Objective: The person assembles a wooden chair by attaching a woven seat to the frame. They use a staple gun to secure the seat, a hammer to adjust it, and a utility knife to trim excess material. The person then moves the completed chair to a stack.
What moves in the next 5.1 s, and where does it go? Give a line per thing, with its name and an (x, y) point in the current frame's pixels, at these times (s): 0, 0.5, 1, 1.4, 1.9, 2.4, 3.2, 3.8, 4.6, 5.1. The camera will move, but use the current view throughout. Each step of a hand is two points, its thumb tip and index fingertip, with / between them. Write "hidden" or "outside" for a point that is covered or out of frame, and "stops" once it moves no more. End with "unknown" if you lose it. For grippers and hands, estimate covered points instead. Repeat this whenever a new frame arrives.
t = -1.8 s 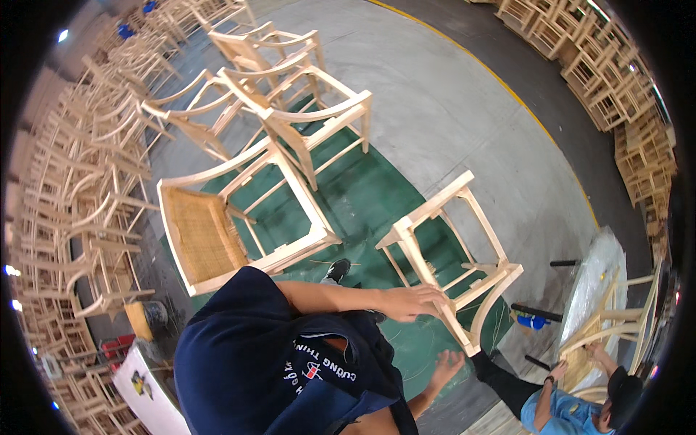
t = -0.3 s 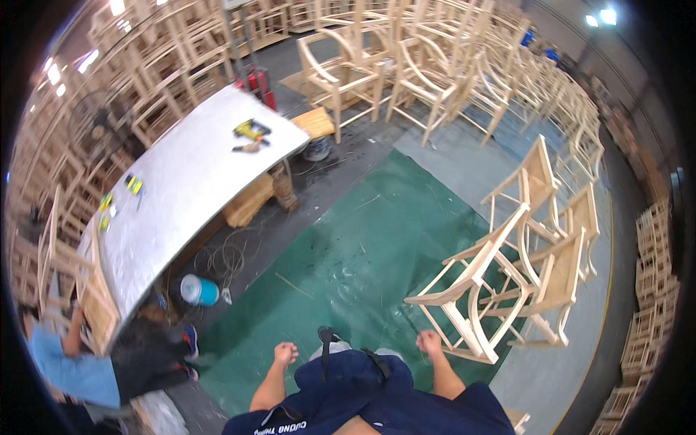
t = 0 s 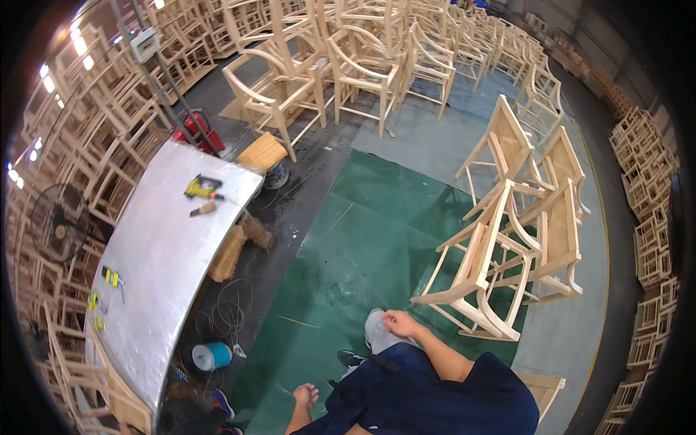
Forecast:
bare wooden armchair frame: (428, 70) (428, 70) (428, 70) (428, 70) (428, 70) (430, 59) (445, 78) (460, 65) (459, 64) (433, 87)
left hand: (307, 380)/(311, 376) (316, 272)/(319, 272) (362, 139)/(364, 143) (403, 104)/(404, 108) (435, 75)/(435, 78) (443, 62)/(445, 68) (478, 80)/(477, 85) (483, 62)/(482, 64) (453, 52)/(450, 52) (434, 58)/(429, 58)
right hand: (387, 321)/(384, 318) (388, 212)/(385, 210) (440, 212)/(439, 217) (440, 188)/(438, 191) (475, 123)/(474, 124) (465, 121)/(464, 121) (512, 125)/(511, 126) (491, 105)/(490, 107) (478, 66)/(478, 69) (479, 85)/(479, 94)

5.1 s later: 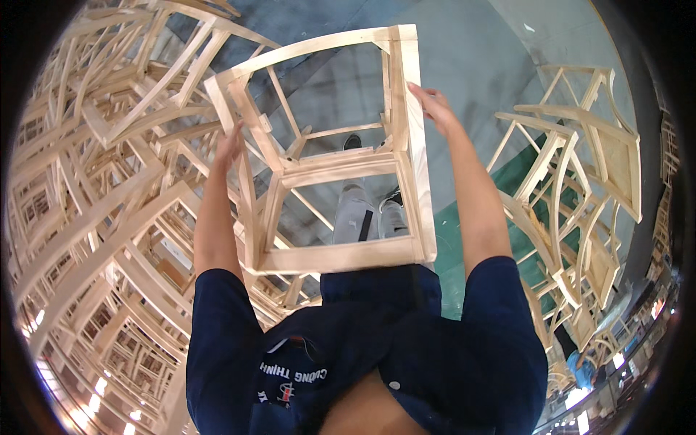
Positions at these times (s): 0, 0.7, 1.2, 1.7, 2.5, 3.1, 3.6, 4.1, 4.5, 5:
bare wooden armchair frame: (326, 158) (341, 81) (604, 154) (533, 367) (450, 432) (415, 427) (406, 417) (410, 419) stops
left hand: (240, 124)/(235, 131) (173, 107)/(183, 110) (362, 8)/(360, 35) (597, 312)/(594, 309) (503, 413)/(506, 410) (449, 428)/(451, 427) (432, 427)/(433, 425) stops
right hand: (408, 84)/(417, 90) (490, 147)/(490, 144) (500, 414)/(512, 415) (467, 418)/(464, 420) (427, 427)/(425, 426) (403, 429)/(402, 429) (398, 426)/(398, 426) (408, 423)/(408, 423) (406, 423)/(406, 423) (418, 394)/(413, 393)

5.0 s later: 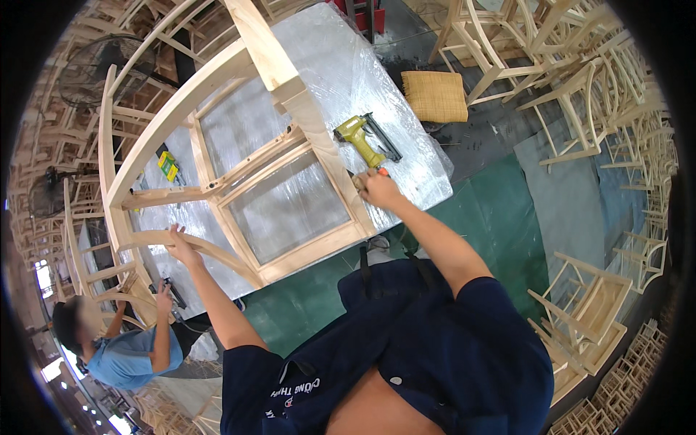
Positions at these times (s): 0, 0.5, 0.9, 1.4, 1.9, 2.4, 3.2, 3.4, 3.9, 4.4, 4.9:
bare wooden armchair frame: (223, 169) (238, 156) stops
woven rattan sheet: (435, 97) (435, 97) (435, 97) (435, 97) (435, 97) (435, 97) (432, 98) (431, 99) (436, 97) (438, 92) (426, 67)
left hand: (172, 227)/(170, 228) (345, 252)/(340, 246) (560, 370)/(552, 361) (602, 321)/(594, 317) (613, 198)/(602, 200) (610, 102)/(599, 112) (498, 173)/(497, 174) (498, 185)/(498, 186) (495, 187)/(495, 188) (494, 184)/(495, 185) (495, 178)/(495, 179)
right hand: (358, 184)/(362, 172) (397, 212)/(401, 200) (514, 274)/(511, 277) (491, 260)/(488, 259) (524, 184)/(525, 191) (489, 131)/(490, 134) (457, 126)/(464, 129) (455, 125)/(464, 129) (467, 118)/(471, 119) (470, 107)/(473, 108) (440, 58)/(438, 62)

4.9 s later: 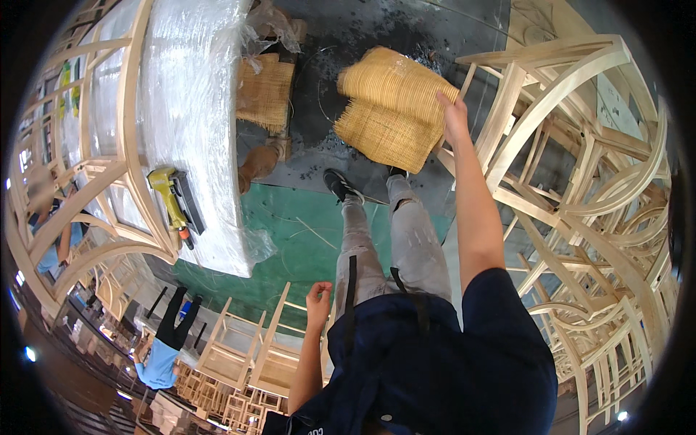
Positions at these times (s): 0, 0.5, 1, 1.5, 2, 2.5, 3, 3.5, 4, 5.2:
woven rattan sheet: (397, 87) (381, 54) (254, 276) (247, 337) (243, 351) (211, 339) (161, 291) (142, 276) (136, 292) (146, 280)
left hand: (329, 285)/(331, 284) (334, 263)/(329, 247) (245, 370)/(230, 355) (258, 400)/(240, 388) (270, 378)/(262, 374) (233, 359)/(228, 356) (164, 324)/(165, 319) (142, 307)/(144, 304) (143, 324)/(141, 319) (135, 322)/(135, 319)
right hand: (437, 90)/(433, 89) (428, 102)/(432, 76) (365, 279)/(326, 239) (249, 298)/(256, 299) (209, 338)/(209, 330) (186, 320)/(181, 315) (135, 277)/(130, 275) (126, 284)/(123, 278) (117, 301)/(114, 295) (123, 298)/(121, 293)

